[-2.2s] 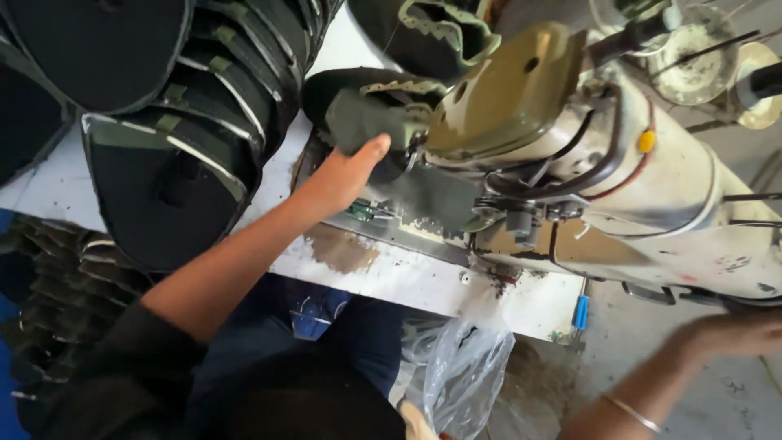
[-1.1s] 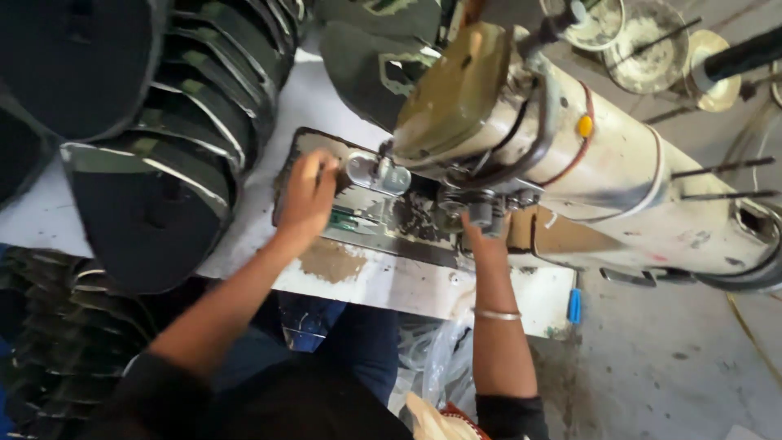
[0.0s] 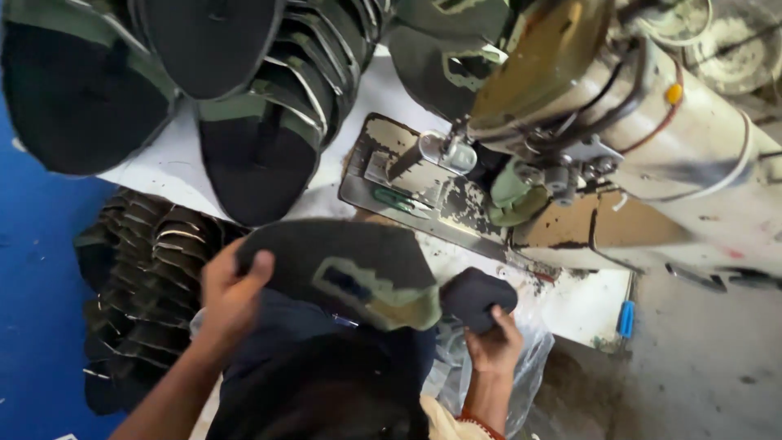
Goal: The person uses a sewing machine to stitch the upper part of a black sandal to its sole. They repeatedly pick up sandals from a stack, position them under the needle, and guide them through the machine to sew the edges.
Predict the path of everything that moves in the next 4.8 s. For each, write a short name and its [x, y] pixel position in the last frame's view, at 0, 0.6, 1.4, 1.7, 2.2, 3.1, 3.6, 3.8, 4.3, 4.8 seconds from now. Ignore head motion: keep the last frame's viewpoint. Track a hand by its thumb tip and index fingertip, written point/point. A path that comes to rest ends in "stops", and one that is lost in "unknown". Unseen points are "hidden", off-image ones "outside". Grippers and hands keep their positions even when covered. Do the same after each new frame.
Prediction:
dark green shoe upper: [336, 271] [359, 252] [357, 253] [357, 254] [360, 257] [439, 189] [450, 144] [448, 146] [454, 137] [446, 147]
black shoe tongue: [478, 299] [433, 282] [403, 282] [397, 282] [395, 279] [459, 240] [464, 205] [461, 201] [461, 184] [469, 190]
left hand: [266, 256]/[274, 243] [316, 251]/[327, 232] [328, 261]/[349, 251] [325, 261]/[343, 252] [332, 263]/[348, 253] [399, 207]/[405, 200] [418, 154]/[426, 146] [417, 188]/[421, 176] [422, 191]/[418, 175] [423, 200]/[419, 181]
right hand: [494, 310]/[494, 285] [432, 281]/[428, 271] [414, 291]/[414, 255] [413, 281]/[411, 251] [410, 278]/[400, 261] [504, 235]/[480, 225] [529, 201]/[506, 189] [532, 193]/[501, 181] [638, 268]/[661, 274] [648, 285]/[655, 295]

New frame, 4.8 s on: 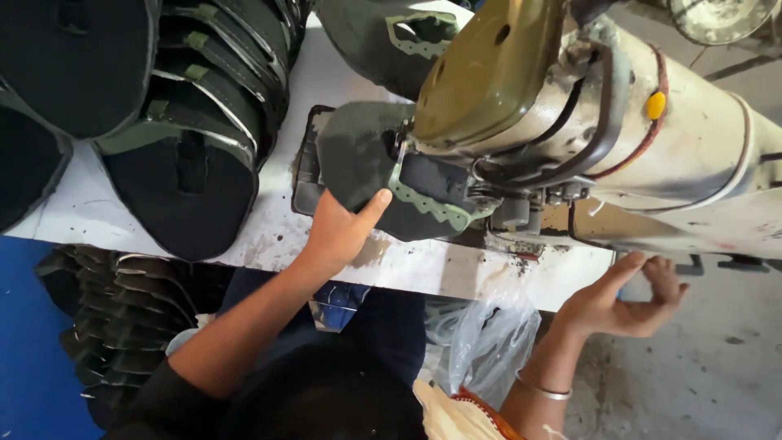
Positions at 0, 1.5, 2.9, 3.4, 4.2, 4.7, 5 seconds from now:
dark green shoe upper: [381, 169] [408, 154] [363, 109] stops
dark green shoe upper: [181, 189] [181, 189] [181, 189] [181, 189] [181, 189] [163, 196] [227, 222]
black shoe tongue: [435, 178] [447, 145] [400, 91] hidden hidden hidden hidden
black shoe tongue: hidden hidden hidden hidden [472, 249] [425, 278] [415, 292]
left hand: [385, 196]/[378, 174] [388, 129]/[386, 115] [385, 388]/[397, 397] unknown

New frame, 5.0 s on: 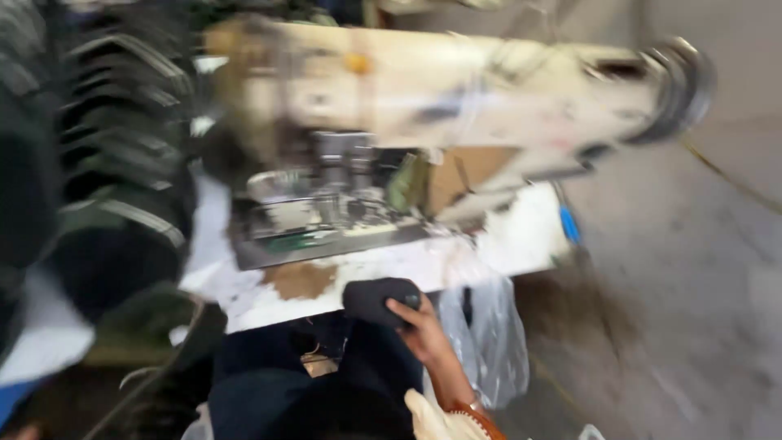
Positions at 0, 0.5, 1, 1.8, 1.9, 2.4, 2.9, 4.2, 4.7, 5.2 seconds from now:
dark green shoe upper: [193, 292] [267, 302] [263, 310] [273, 296] [272, 299] [265, 304] [276, 311] [288, 296] [300, 217] [300, 206]
black shoe tongue: [381, 301] [489, 260] [521, 218] [366, 281] [373, 281] [336, 300] [332, 305] [339, 301] [361, 223] [361, 211]
right hand: [391, 303]/[391, 283] [507, 267]/[502, 256] [539, 210]/[534, 200] [378, 277]/[382, 264] [385, 276]/[388, 264] [350, 302]/[341, 292] [346, 298]/[336, 285] [363, 282]/[352, 273] [407, 203]/[384, 201] [421, 184]/[402, 179]

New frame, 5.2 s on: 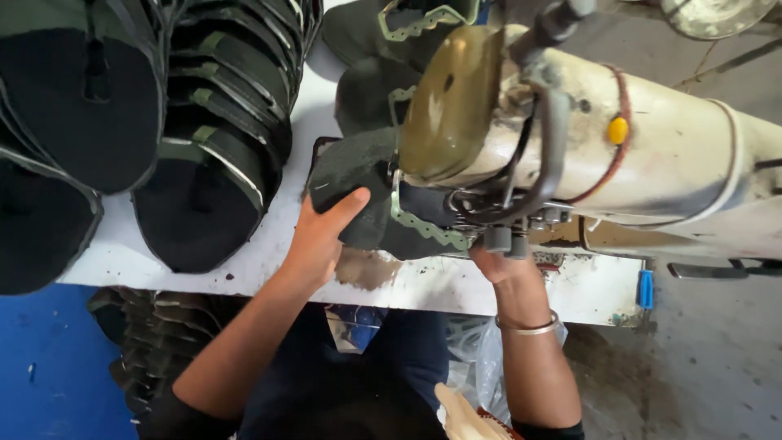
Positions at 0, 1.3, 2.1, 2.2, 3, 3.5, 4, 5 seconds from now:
dark green shoe upper: [373, 98] [373, 98] [373, 98] [373, 98] [373, 98] [373, 98] [373, 98] outside
dark green shoe upper: [376, 196] [382, 198] [384, 184] [384, 189] [381, 195] [375, 93] [370, 45] [345, 104]
black shoe tongue: [428, 205] [426, 194] [430, 179] [428, 181] [433, 181] [415, 99] [412, 49] [399, 71]
left hand: [364, 195]/[365, 173] [382, 204]/[379, 191] [385, 187]/[374, 161] [385, 191]/[374, 163] [381, 177]/[389, 167] [380, 105]/[375, 109] [380, 75]/[366, 56] [341, 19]/[319, 3]
right hand: [506, 197]/[484, 184] [654, 259]/[658, 264] [612, 266]/[615, 270] [622, 261]/[628, 265] outside outside [724, 279]/[738, 291] [508, 181]/[521, 165]

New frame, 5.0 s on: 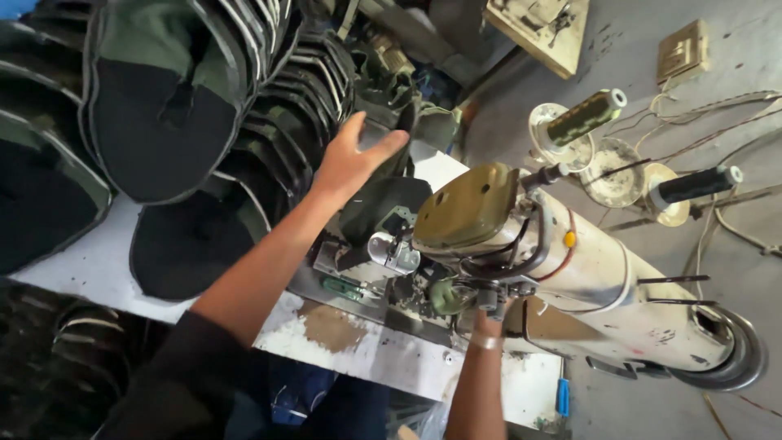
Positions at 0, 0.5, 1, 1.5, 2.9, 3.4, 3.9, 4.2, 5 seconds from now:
dark green shoe upper: [389, 125] [365, 99] [391, 108] [391, 108] hidden hidden hidden hidden hidden
dark green shoe upper: [198, 238] [198, 238] [198, 238] [228, 241] [317, 348] [324, 350] [326, 349] [327, 349] [387, 271]
black shoe tongue: hidden [432, 359] [427, 371] [399, 357] [378, 368] [363, 368] [361, 367] [359, 367] [420, 295]
left hand: [398, 139]/[375, 122] [383, 117]/[378, 109] [268, 291]/[236, 259] [172, 304]/[193, 272] [278, 344]/[293, 328] [292, 349]/[312, 344] [297, 351]/[312, 342] [303, 352]/[315, 340] [377, 264]/[376, 245]
right hand: [482, 273]/[491, 263] [442, 359]/[452, 348] [430, 375]/[439, 355] [408, 369]/[406, 347] [385, 372]/[380, 353] [378, 371]/[370, 350] [372, 371]/[363, 348] [385, 361]/[370, 348] [465, 295]/[444, 284]

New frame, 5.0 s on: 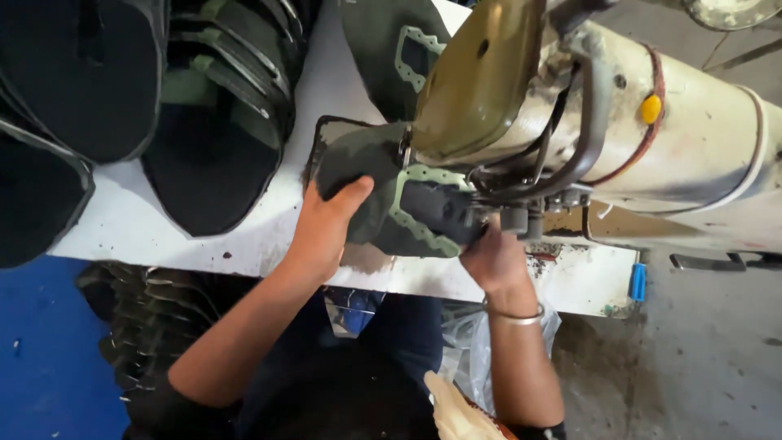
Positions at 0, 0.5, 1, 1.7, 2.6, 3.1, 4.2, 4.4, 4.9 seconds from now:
dark green shoe upper: [385, 189] [390, 172] [391, 167] [398, 166] [409, 161] [414, 169] [391, 52] [452, 27] [452, 27]
black shoe tongue: [437, 210] [437, 185] [434, 172] [439, 164] [447, 163] [442, 165] [422, 29] hidden hidden
left hand: [365, 185]/[365, 160] [375, 164]/[379, 144] [383, 182]/[381, 166] [392, 176]/[383, 150] [395, 176]/[383, 151] [382, 156]/[392, 138] [375, 86]/[353, 77] [359, 169]/[358, 153] [137, 223]/[42, 225]
right hand: [493, 203]/[466, 193] [514, 178]/[490, 166] [658, 250]/[683, 265] [659, 240]/[690, 247] outside outside [712, 224]/[729, 223] [530, 154]/[550, 131] [524, 114]/[556, 99]

